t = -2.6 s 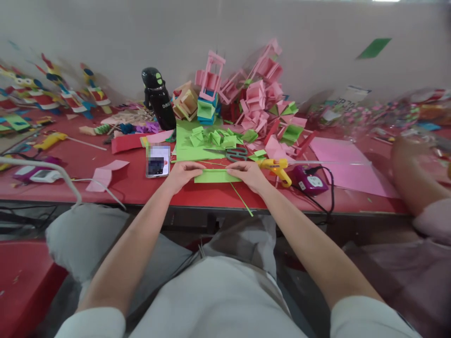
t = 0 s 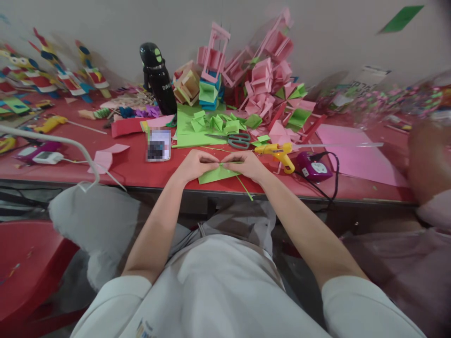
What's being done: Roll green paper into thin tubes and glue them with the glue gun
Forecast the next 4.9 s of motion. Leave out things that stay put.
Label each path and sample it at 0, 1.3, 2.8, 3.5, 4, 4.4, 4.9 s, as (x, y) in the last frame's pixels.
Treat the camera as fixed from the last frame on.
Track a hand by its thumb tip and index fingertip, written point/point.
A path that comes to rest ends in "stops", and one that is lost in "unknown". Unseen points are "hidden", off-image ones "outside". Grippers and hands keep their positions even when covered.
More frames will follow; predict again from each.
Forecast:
left hand: (222, 167)/(221, 164) (216, 164)/(214, 168) (215, 165)/(212, 168) (216, 160)/(210, 167) (217, 163)/(215, 166) stops

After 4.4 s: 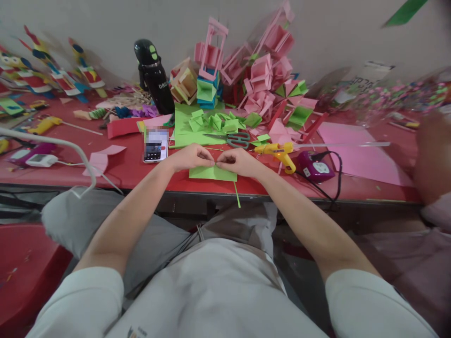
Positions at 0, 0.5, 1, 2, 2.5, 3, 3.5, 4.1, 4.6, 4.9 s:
left hand: (216, 166)/(215, 167) (218, 164)/(213, 169) (216, 166)/(212, 169) (212, 167)/(210, 167) (217, 165)/(214, 167) (216, 163)/(213, 164) (208, 161)/(207, 158) (207, 159)/(206, 158) (216, 162)/(216, 159) (218, 161)/(217, 159)

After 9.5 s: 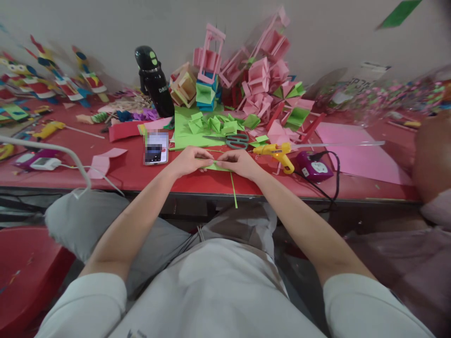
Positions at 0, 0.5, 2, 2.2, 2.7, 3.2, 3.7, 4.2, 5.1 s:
left hand: (216, 163)/(215, 162) (216, 163)/(214, 164) (215, 165)/(214, 166) (216, 167)/(216, 168) (221, 162)/(217, 165) (218, 161)/(213, 157) (215, 162)/(209, 158) (214, 161)/(209, 157) (213, 172)/(213, 152)
right hand: (216, 165)/(217, 165) (216, 166)/(217, 165) (216, 165)/(217, 163) (219, 160)/(220, 156) (215, 148)/(223, 158) (210, 150)/(219, 161) (207, 156)/(215, 164) (206, 156)/(216, 163) (210, 165)/(216, 169)

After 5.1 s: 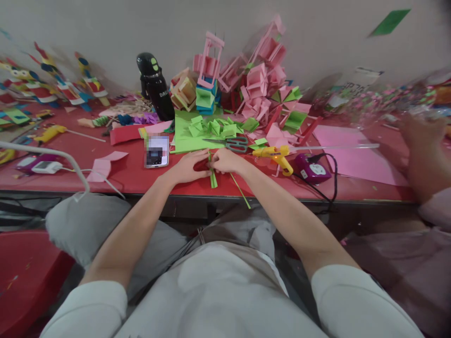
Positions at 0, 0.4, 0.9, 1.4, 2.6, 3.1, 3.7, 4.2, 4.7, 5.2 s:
yellow glue gun: (276, 156) (276, 156) (276, 156) (280, 152) (265, 148) (257, 142) (232, 145) (231, 146) (231, 149) (231, 151)
right hand: (210, 168)/(216, 172) (209, 167)/(220, 170) (244, 167)/(253, 176) (278, 165)/(288, 165) (265, 160)/(266, 154) (246, 155)/(254, 149) (233, 159)/(238, 150) (236, 157)/(238, 149) (235, 161)/(238, 154) (236, 161)/(239, 154)

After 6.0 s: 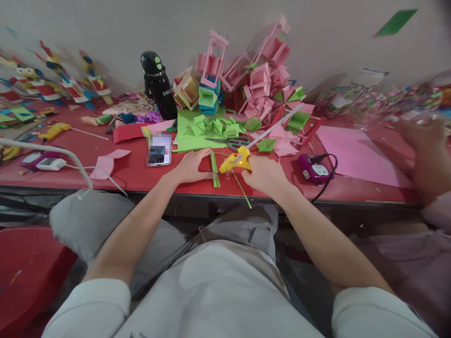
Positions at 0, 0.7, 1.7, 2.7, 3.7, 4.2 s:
yellow glue gun: (237, 161) (245, 170) (279, 155) stops
right hand: (247, 170)/(247, 165) (240, 183)/(257, 177) (272, 165)/(283, 156) (223, 172)/(211, 169) (224, 172)/(212, 169) (230, 164)/(219, 160)

